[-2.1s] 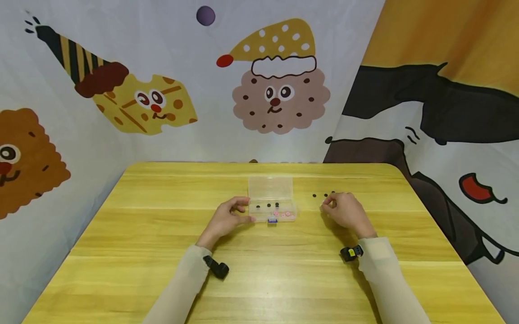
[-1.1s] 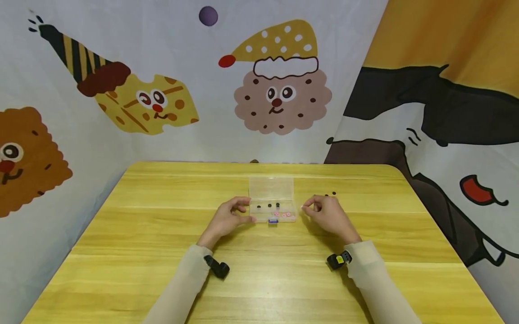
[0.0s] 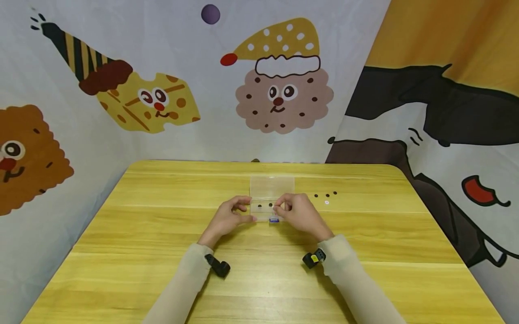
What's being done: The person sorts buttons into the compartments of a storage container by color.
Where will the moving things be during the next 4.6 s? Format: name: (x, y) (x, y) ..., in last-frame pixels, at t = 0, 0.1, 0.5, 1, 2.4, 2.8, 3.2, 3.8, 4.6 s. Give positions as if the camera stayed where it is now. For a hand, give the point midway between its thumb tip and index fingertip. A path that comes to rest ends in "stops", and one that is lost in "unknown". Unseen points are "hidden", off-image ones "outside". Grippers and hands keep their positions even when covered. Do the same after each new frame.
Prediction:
small white button: (274, 208) (272, 208) (265, 209) (257, 211) stops
right hand: (275, 209) (273, 210) (265, 211) (259, 211) (285, 202) (290, 198) (296, 196) (312, 193) (324, 205)

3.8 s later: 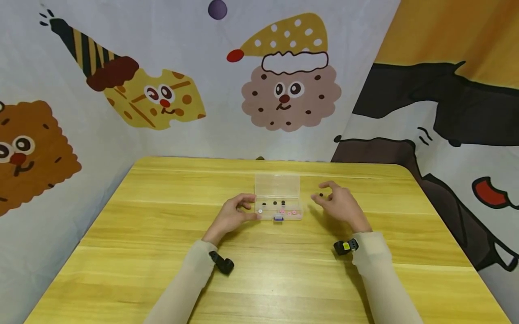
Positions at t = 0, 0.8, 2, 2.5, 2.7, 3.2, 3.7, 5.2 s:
small white button: (332, 202) (332, 202) (332, 202) (332, 202) (332, 203) (332, 204) (354, 233) (354, 233)
right hand: (317, 192) (329, 204) (332, 204) (334, 203) (334, 204) (336, 206) (338, 201) (357, 235)

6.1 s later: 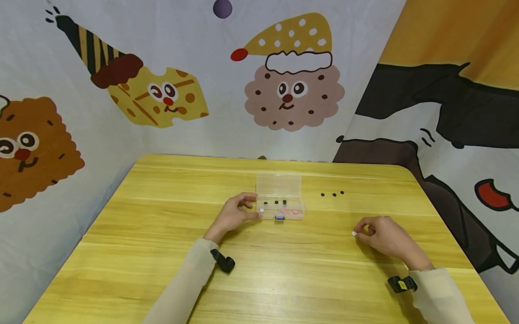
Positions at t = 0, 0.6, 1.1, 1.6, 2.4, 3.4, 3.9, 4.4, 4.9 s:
small white button: (354, 233) (353, 234) (352, 233) (351, 231) (339, 218) (307, 203) (291, 201) (279, 201) (271, 205)
right hand: (358, 236) (356, 236) (354, 235) (355, 233) (341, 220) (309, 204) (292, 203) (279, 203) (273, 206)

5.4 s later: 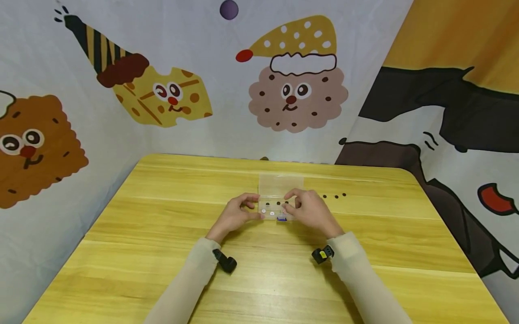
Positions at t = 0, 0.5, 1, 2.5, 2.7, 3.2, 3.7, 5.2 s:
right hand: (285, 204) (297, 201) (307, 199) (329, 198) (328, 198) (327, 198) (328, 199) (319, 191)

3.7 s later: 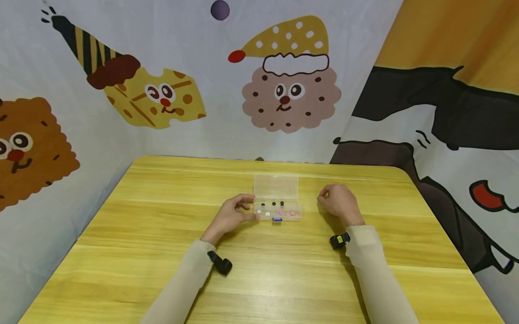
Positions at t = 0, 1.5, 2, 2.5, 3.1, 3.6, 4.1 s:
small black button: (318, 198) (312, 190) (300, 193) (292, 198) (285, 204) stops
right hand: (323, 199) (314, 191) (303, 194) (294, 199) (296, 199) (305, 193) (316, 190)

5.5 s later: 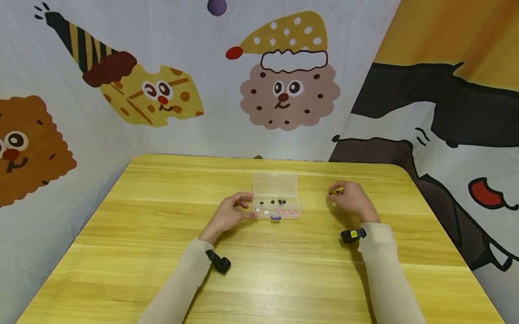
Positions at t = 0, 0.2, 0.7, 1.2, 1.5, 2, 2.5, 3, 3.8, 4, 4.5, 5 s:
right hand: (331, 194) (333, 194) (341, 193) (341, 194) (339, 194) stops

